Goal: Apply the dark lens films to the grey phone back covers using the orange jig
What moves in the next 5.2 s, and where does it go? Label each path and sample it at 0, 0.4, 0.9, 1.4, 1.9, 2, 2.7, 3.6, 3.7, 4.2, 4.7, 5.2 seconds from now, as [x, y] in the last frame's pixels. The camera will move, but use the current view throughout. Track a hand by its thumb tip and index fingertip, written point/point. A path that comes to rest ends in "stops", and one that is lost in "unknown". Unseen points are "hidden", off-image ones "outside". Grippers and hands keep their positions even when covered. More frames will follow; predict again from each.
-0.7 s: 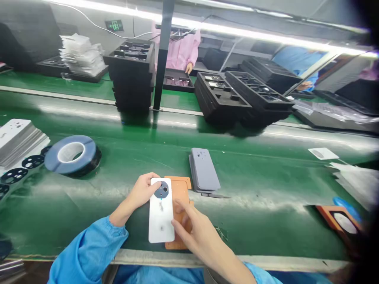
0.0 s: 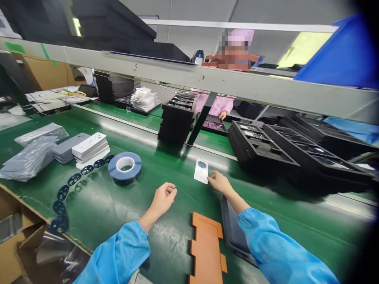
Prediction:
grey phone back cover with white face: [201, 171] [249, 189] stops
clear strip of dark lens films: [74, 180] [74, 180] [74, 180] [109, 215] [121, 207] [125, 204] [139, 203] stops
round dark lens film: hidden hidden hidden [111, 249] [148, 241] [155, 234] [217, 241] [213, 233] stops
left hand: [176, 189]/[175, 188] [131, 174]/[133, 172] [72, 187]/[52, 186] [114, 248]/[115, 247] [149, 247]/[141, 232] [142, 236]/[134, 230] [206, 223]/[201, 223] [201, 229]/[197, 223] [201, 229]/[196, 223] [202, 228]/[196, 225] stops
right hand: [206, 176]/[208, 174] [193, 186]/[192, 182] [162, 209]/[158, 202] [152, 253]/[144, 240] [158, 240]/[150, 233] [168, 240]/[161, 238] [220, 243]/[214, 241] [219, 234]/[213, 236] [219, 233]/[214, 237] [218, 236]/[210, 236] [225, 240]/[216, 240] [225, 249]/[216, 248]

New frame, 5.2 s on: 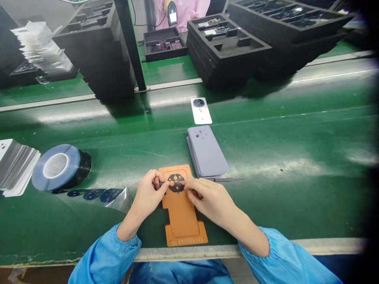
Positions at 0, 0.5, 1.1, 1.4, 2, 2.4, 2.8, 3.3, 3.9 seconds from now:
grey phone back cover with white face: hidden [208, 151] [208, 151] [207, 151] [171, 204] [170, 214] [168, 213] [167, 214] [150, 225]
left hand: [168, 182]/[162, 184] [167, 183]/[162, 184] [164, 185]/[163, 187] [162, 187]/[162, 187] [162, 181]/[157, 171] [174, 198]/[160, 168] [172, 197]/[162, 169] [169, 192]/[163, 170] [163, 182]/[158, 187]
right hand: [192, 189]/[184, 192] [204, 185]/[196, 185] [203, 145]/[195, 127] [203, 146]/[193, 128] [178, 174]/[182, 165] [177, 184]/[175, 181] [177, 183]/[170, 177] [180, 197]/[168, 184] [183, 220]/[176, 201]

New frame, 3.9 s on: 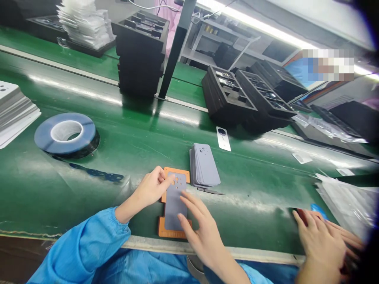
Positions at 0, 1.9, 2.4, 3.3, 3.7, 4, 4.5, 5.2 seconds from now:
grey phone back cover with white face: [175, 202] [197, 131] stops
clear strip of dark lens films: [97, 173] [109, 174] [97, 185] [95, 175] [92, 173] stops
round dark lens film: hidden hidden hidden [102, 180] [143, 165] [172, 179] [178, 178] [180, 181]
right hand: [182, 212]/[180, 194] [90, 162]/[93, 162] [105, 194]/[113, 184] [100, 183]/[103, 176] [146, 167]/[152, 167] [177, 181]/[177, 178] [186, 179]/[183, 175] [188, 182]/[184, 180]

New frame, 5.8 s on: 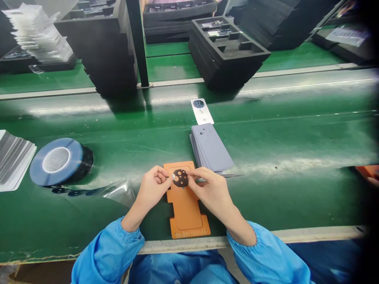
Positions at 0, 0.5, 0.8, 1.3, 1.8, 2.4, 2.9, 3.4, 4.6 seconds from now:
grey phone back cover with white face: hidden hidden [211, 146] [211, 146] [211, 148] [176, 213] [173, 213] [176, 205] [170, 218]
left hand: [173, 178]/[166, 178] [174, 178]/[166, 178] [175, 177]/[166, 178] [173, 179]/[166, 179] [171, 180]/[166, 181] [171, 180]/[165, 181] [167, 179]/[166, 180] [175, 191]/[163, 183] [169, 177]/[166, 190]
right hand: [190, 177]/[184, 176] [199, 176]/[192, 176] [198, 182]/[188, 180] [215, 157]/[205, 151] [206, 135]/[205, 123] [186, 184]/[184, 179] [189, 184]/[178, 181] [187, 183]/[175, 171] [193, 218]/[184, 198]

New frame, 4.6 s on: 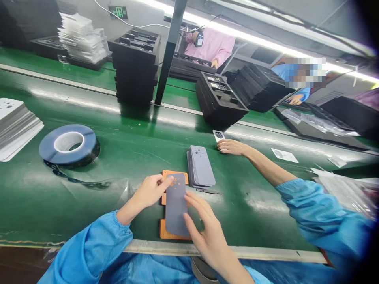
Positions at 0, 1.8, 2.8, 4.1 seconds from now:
grey phone back cover with white face: [176, 204] [187, 134] stops
clear strip of dark lens films: [89, 183] [95, 188] [106, 182] [84, 193]
round dark lens film: hidden hidden [120, 179] [176, 179]
right hand: [186, 216]/[182, 197] [99, 195]/[99, 179] [114, 180]/[109, 174] [182, 178]/[177, 175]

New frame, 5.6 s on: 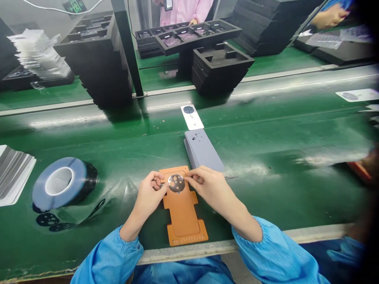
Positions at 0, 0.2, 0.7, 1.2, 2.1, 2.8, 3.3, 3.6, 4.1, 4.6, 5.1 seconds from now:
grey phone back cover with white face: hidden [204, 150] [204, 150] [203, 153] [181, 214] [181, 212] [179, 214] [177, 218] [142, 226] [140, 172] [138, 134]
clear strip of dark lens films: [83, 219] [83, 219] [83, 219] [83, 219] [83, 219] [83, 219] [83, 219] [83, 219] [83, 219] [83, 219] [89, 226]
round dark lens film: [176, 183] [176, 184] [177, 184] [176, 186] hidden hidden hidden hidden [131, 202] [133, 158] [135, 125]
left hand: [168, 184]/[163, 181] [168, 183]/[164, 180] [172, 214]/[173, 200] [175, 217]/[167, 197] [176, 222]/[161, 195] [176, 223]/[165, 196] [175, 223]/[166, 198] [169, 221]/[160, 199] [143, 218]/[135, 196] [130, 262]/[113, 250] [74, 229]/[90, 214]
right hand: [188, 177]/[187, 179] [187, 180]/[185, 184] [195, 179]/[191, 182] [195, 139]/[192, 128] [179, 186]/[178, 180] [179, 198]/[173, 184] [176, 200]/[174, 184] [187, 213]/[183, 195] [166, 221]/[158, 197] unknown

